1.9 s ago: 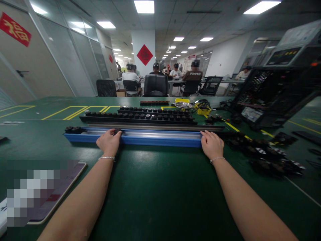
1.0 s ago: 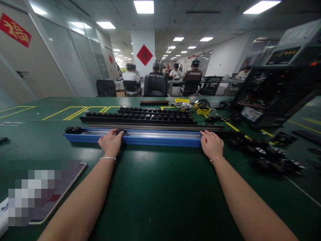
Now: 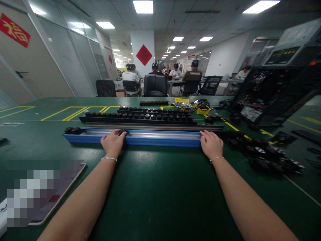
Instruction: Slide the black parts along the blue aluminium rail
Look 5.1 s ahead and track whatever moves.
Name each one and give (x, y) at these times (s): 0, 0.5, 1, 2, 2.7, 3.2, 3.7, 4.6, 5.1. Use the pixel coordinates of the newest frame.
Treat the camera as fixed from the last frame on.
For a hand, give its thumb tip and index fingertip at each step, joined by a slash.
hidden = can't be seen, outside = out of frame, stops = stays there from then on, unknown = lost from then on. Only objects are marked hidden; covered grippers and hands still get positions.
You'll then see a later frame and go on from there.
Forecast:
small black plastic part: (122, 132) (124, 132) (126, 132) (129, 132) (131, 131) (132, 132) (132, 132) stops
left hand: (125, 132)/(120, 131) (126, 132)/(122, 131) (129, 132)/(124, 131) (131, 133)/(125, 131) (132, 133)/(127, 131) (133, 132)/(128, 131) (134, 132)/(129, 131) (135, 133)/(131, 131) (136, 133)/(132, 131)

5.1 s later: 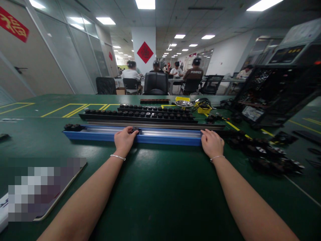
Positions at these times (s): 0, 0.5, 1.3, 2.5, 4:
small black plastic part: (135, 130) (137, 130) (138, 130) (142, 131) (146, 132)
left hand: (137, 131)/(133, 129) (138, 131)/(134, 129) (134, 131)/(135, 129) (138, 135)/(140, 129) (141, 137)/(144, 130)

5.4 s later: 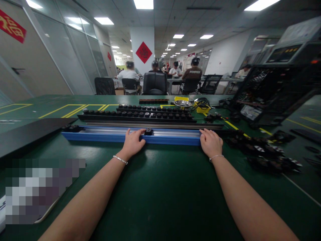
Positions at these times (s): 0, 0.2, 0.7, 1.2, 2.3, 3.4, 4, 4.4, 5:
small black plastic part: (148, 132) (149, 132) (151, 132) (153, 132) (154, 132) (156, 132) (158, 132) stops
left hand: (142, 139)/(145, 131) (143, 140)/(146, 130) (144, 141)/(147, 130) (145, 142)/(149, 131) (147, 145)/(151, 132) (146, 145)/(151, 134) stops
right hand: (203, 135)/(199, 131) (203, 135)/(199, 131) (203, 135)/(199, 130) (203, 135)/(199, 131) (162, 143)/(157, 135) (163, 144)/(159, 135) (165, 144)/(160, 135) (167, 143)/(161, 135) (168, 142)/(163, 136)

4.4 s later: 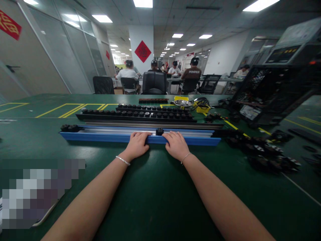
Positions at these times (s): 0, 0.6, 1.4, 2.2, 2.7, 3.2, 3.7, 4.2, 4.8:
small black plastic part: (160, 132) (161, 132) (163, 132) (165, 132) (166, 132) (167, 132) (168, 132) (169, 132) (171, 132)
right hand: (168, 143)/(162, 135) (169, 142)/(163, 136) (170, 141)/(165, 136) (172, 140)/(167, 136) (173, 140)/(168, 137) (174, 140)/(169, 137) (175, 140)/(171, 138) (176, 139)/(172, 138) (177, 139)/(174, 138)

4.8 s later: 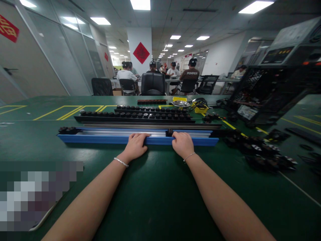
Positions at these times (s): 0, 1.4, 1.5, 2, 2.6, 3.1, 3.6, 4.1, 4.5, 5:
small black plastic part: (170, 133) (171, 132) (171, 132) (172, 133) (174, 133) (177, 133) (179, 133) (180, 133) (181, 133) (183, 133)
right hand: (175, 139)/(172, 139) (177, 138)/(174, 138) (178, 138)/(174, 138) (178, 138)/(175, 138) (180, 137)/(178, 138) (175, 133)/(176, 130) (177, 134)/(178, 131) (178, 134)/(180, 132) (179, 134)/(181, 132) (181, 133)/(183, 132)

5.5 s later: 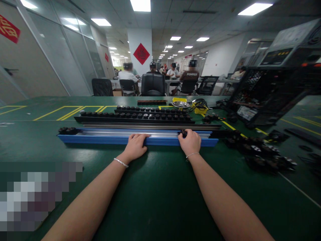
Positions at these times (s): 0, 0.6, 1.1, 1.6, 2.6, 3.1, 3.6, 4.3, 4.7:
small black plastic part: (184, 133) (185, 133) (188, 133) (189, 133) (194, 133) (195, 133) (198, 133) (200, 133) (202, 133)
right hand: (182, 134)/(184, 132) (183, 134)/(185, 130) (185, 134)/(187, 130) (187, 134)/(189, 129) (191, 135)/(194, 129) (193, 135)/(195, 129) (195, 135)/(197, 130) (197, 135)/(200, 130) (199, 135)/(201, 130)

